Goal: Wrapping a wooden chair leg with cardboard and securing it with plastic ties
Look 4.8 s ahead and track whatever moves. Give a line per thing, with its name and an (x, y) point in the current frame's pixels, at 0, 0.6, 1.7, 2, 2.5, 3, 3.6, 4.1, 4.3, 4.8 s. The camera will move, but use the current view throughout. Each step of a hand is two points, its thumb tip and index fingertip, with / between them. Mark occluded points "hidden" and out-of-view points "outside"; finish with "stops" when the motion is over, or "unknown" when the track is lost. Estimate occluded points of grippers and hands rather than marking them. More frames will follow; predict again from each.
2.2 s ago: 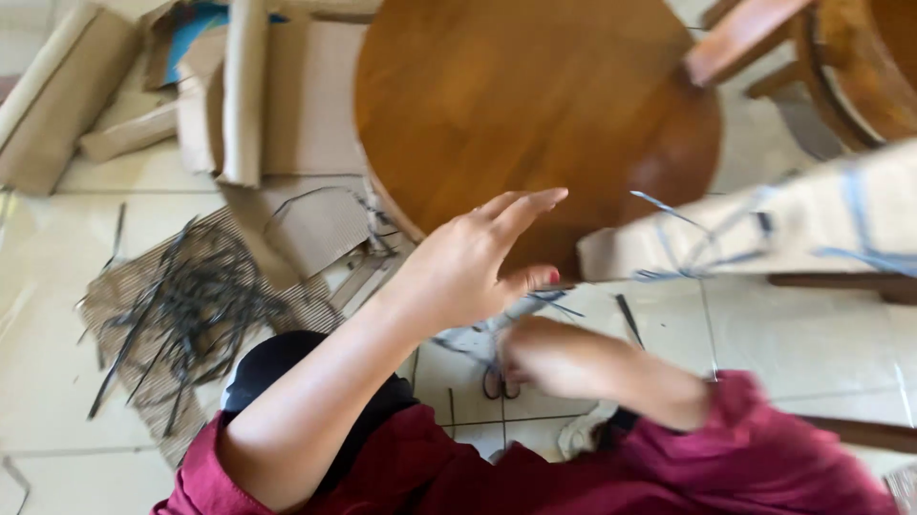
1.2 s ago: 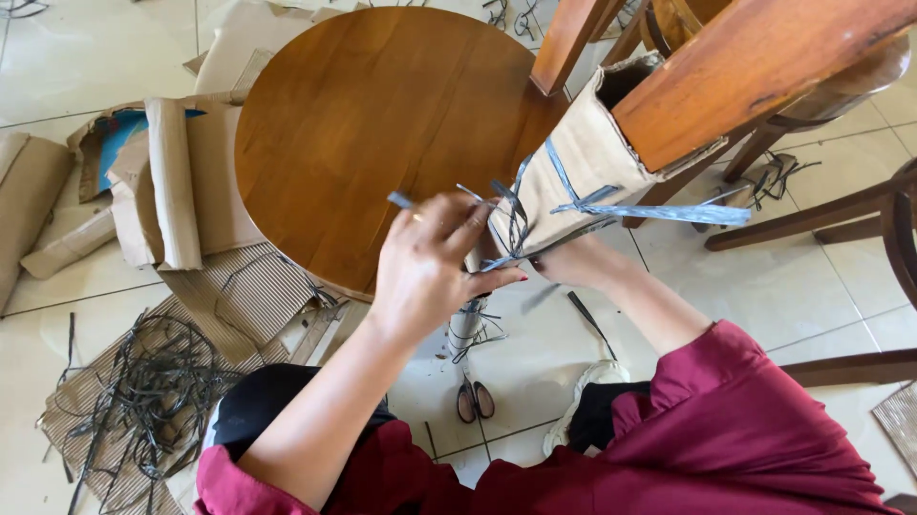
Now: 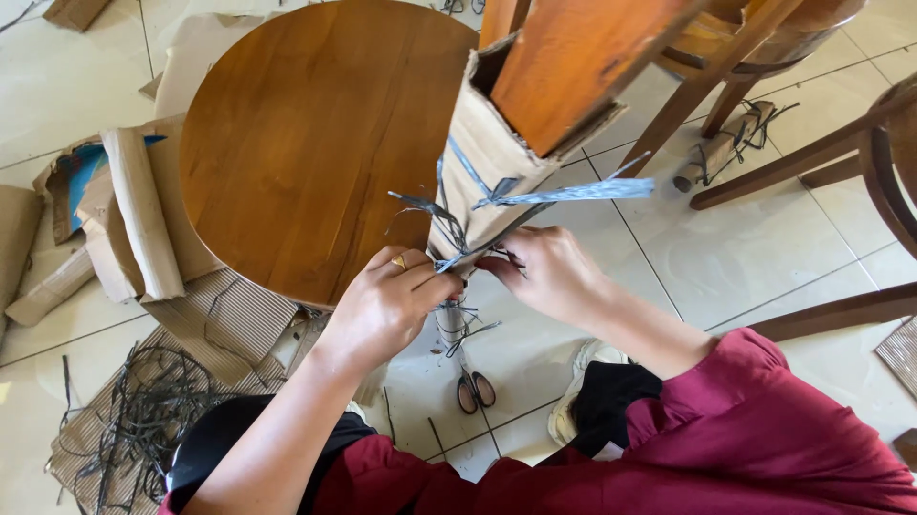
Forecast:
dark plastic tie: (484, 260) (483, 262) (497, 279) (490, 281) (451, 287) (450, 268) (454, 276) (471, 285) (476, 279) (456, 292)
left hand: (448, 281)/(451, 292) (470, 293)/(484, 299) (461, 286)/(482, 278) (466, 274)/(487, 278) (462, 279)/(464, 281) (445, 258)/(423, 232) (490, 250)/(447, 188) (453, 307)/(455, 297) (468, 288)/(473, 283) (395, 280)/(407, 292)
right hand: (486, 263)/(520, 273) (488, 259)/(494, 261) (472, 309)/(460, 299) (493, 262)/(485, 274) (490, 285)/(465, 287) (470, 263)/(471, 273) (469, 283)/(479, 293) (488, 288)/(476, 309) (490, 288)/(473, 300) (480, 308)/(481, 306)

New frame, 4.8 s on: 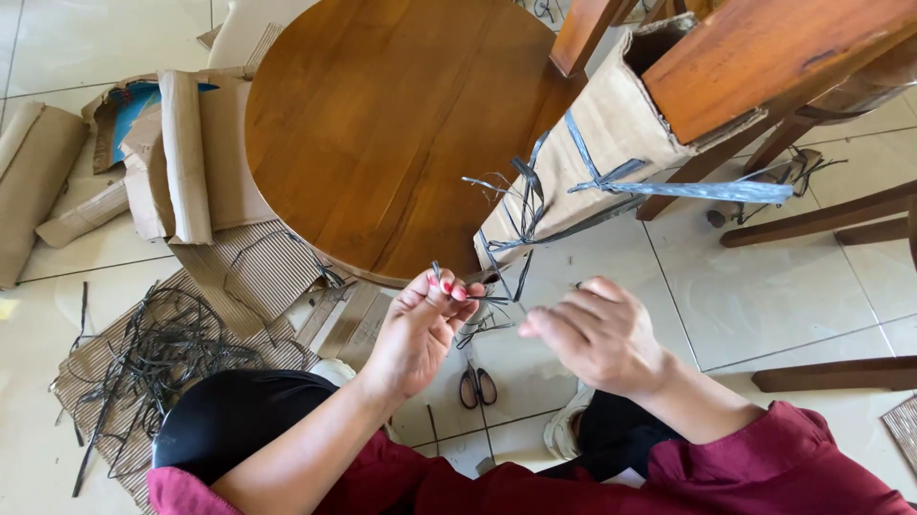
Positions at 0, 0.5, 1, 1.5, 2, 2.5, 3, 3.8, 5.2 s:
dark plastic tie: (499, 293) (473, 271) (468, 255) (504, 259) (507, 263) (519, 265) (508, 265) (482, 281) (480, 263)
left hand: (437, 273)/(448, 286) (408, 207)/(407, 215) (380, 189)/(388, 196) (500, 263)/(495, 255) (491, 263)/(481, 263) (506, 295)/(495, 293) (505, 285)/(500, 280) (505, 277)/(514, 264) (493, 258)/(493, 232)
right hand: (524, 313)/(525, 311) (547, 309)/(538, 318) (589, 259)/(573, 265) (577, 285)/(572, 291) (574, 295)/(569, 301) (570, 295)/(577, 300) (568, 303)/(578, 312) (496, 311)/(487, 308) (510, 259)/(513, 266)

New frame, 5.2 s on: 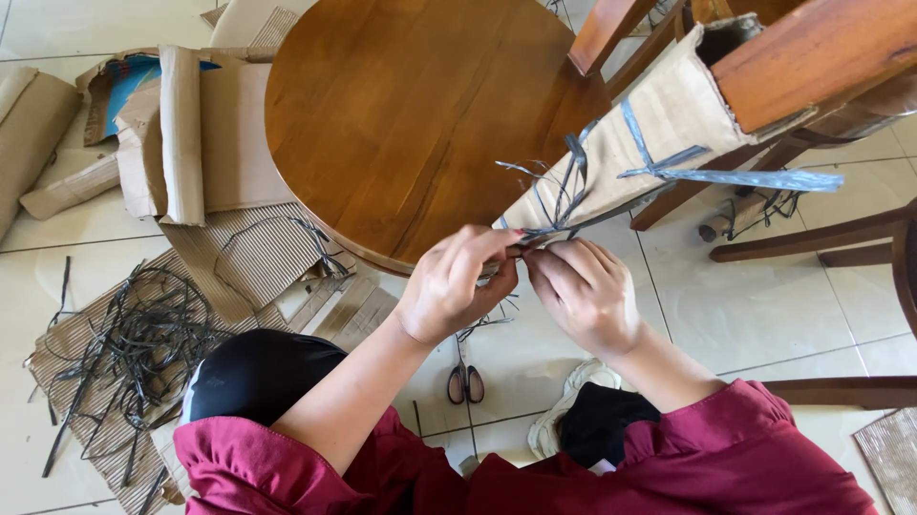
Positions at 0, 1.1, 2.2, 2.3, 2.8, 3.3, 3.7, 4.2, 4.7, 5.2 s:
dark plastic tie: (521, 248) (520, 258) (512, 269) (515, 269) (527, 250) (575, 247) stops
left hand: (510, 249)/(516, 222) (515, 279)/(516, 264) (500, 256)/(496, 259) (497, 251)/(492, 255) (500, 240)/(492, 245) (516, 264)/(493, 210) (544, 251)/(491, 168) (535, 253)/(493, 166) (477, 225)/(482, 172) (468, 336)/(419, 318)
right hand: (528, 251)/(530, 259) (527, 270)/(527, 266) (538, 314)/(536, 321) (551, 316)/(544, 325) (605, 281)/(592, 290) (593, 264)/(601, 272) (611, 281)/(607, 277) (568, 320)/(571, 293) (558, 321)/(561, 294) (601, 170)/(582, 175)

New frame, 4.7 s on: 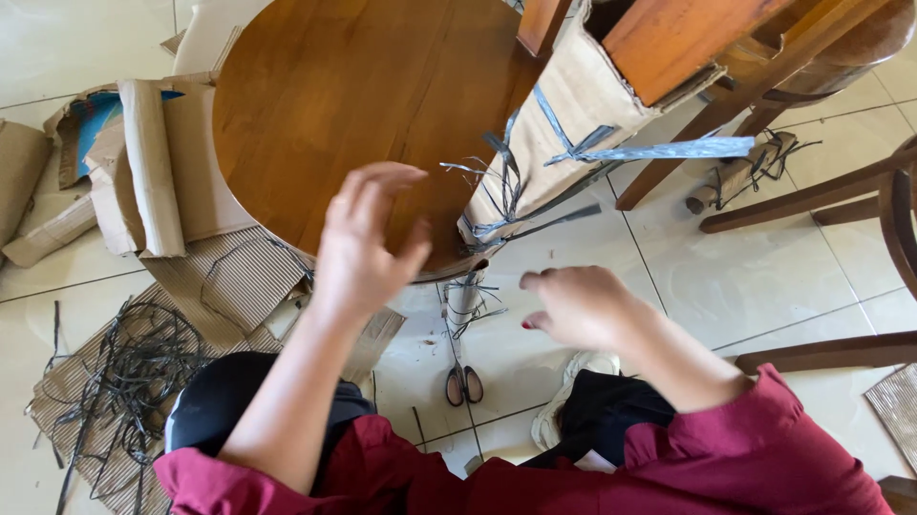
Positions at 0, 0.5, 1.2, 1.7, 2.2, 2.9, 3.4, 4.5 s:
wooden chair with round seat: (401, 122) (401, 122) (456, 161) (481, 153) (496, 123) (481, 108) (496, 112) (513, 142)
left hand: (427, 231)/(420, 179) (437, 341)/(394, 327) (417, 253)/(412, 267) (409, 214)/(393, 229) (383, 164)/(372, 184) (349, 144)/(342, 161) (431, 243)/(401, 242) (450, 246)/(436, 263)
right hand: (530, 315)/(532, 288) (558, 160)/(543, 166) (565, 198)/(569, 209) (547, 216)/(559, 232) (509, 213)/(523, 237) (475, 201)/(488, 226) (488, 220)/(484, 245) (579, 188)/(575, 224)

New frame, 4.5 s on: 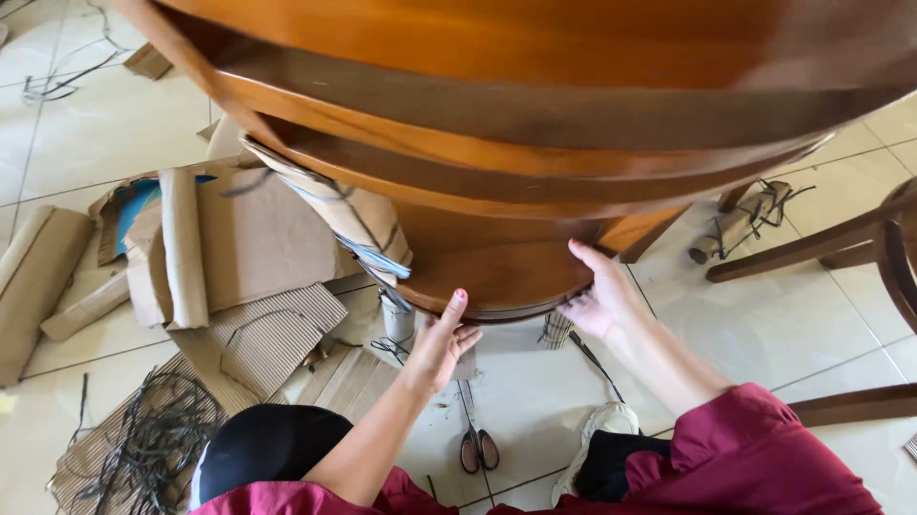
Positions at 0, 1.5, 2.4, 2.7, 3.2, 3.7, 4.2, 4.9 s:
wooden chair with round seat: (509, 193) (441, 194) (488, 174) (493, 177) (495, 183) (504, 171) (494, 170) (496, 177)
left hand: (459, 285)/(447, 302) (335, 253)/(373, 264) (343, 194)/(375, 215) (351, 181)/(381, 200) (356, 193)/(365, 200) (443, 253)/(394, 256) (409, 248)/(366, 247) (399, 286)/(361, 239)
right hand: (572, 230)/(573, 263) (492, 277)/(501, 225) (487, 253)/(494, 249) (461, 238)/(474, 246) (444, 234)/(464, 236) (432, 231)/(458, 203) (386, 227)/(432, 184) (373, 306)/(393, 268)

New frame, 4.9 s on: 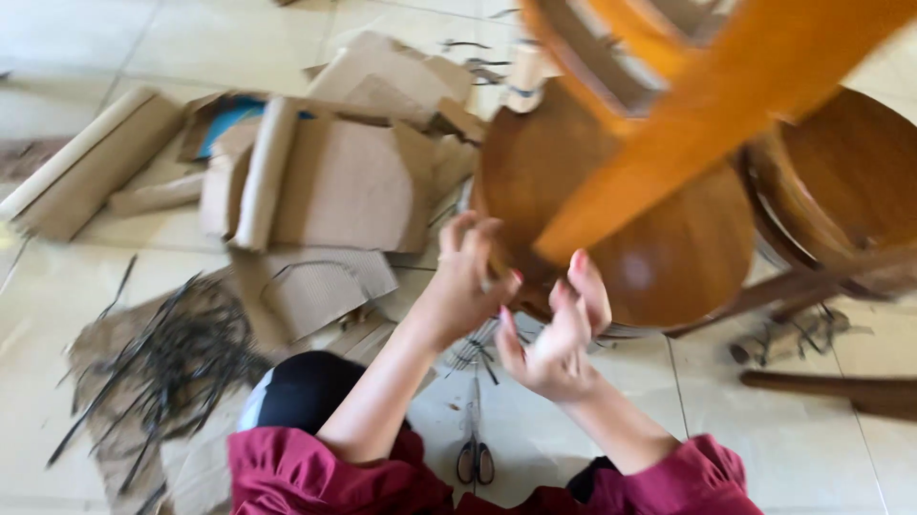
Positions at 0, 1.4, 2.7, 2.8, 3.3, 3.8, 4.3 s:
small bunch of black plastic ties: hidden (266, 368) (480, 331) (478, 336) (444, 334) (408, 312) (437, 316)
small folded cardboard piece: hidden hidden hidden hidden (379, 254) (388, 269) (394, 285)
left hand: (515, 288)/(495, 229) (292, 373)/(288, 364) (415, 333)/(437, 327) (401, 321)/(425, 309) (371, 312)/(388, 284) (455, 439)/(453, 428) (432, 400)/(421, 361)
right hand: (503, 303)/(557, 278) (347, 424)/(346, 397) (468, 317)/(460, 333) (464, 322)/(451, 331) (432, 337)/(435, 340) (405, 310)/(406, 296) (428, 325)/(433, 333)

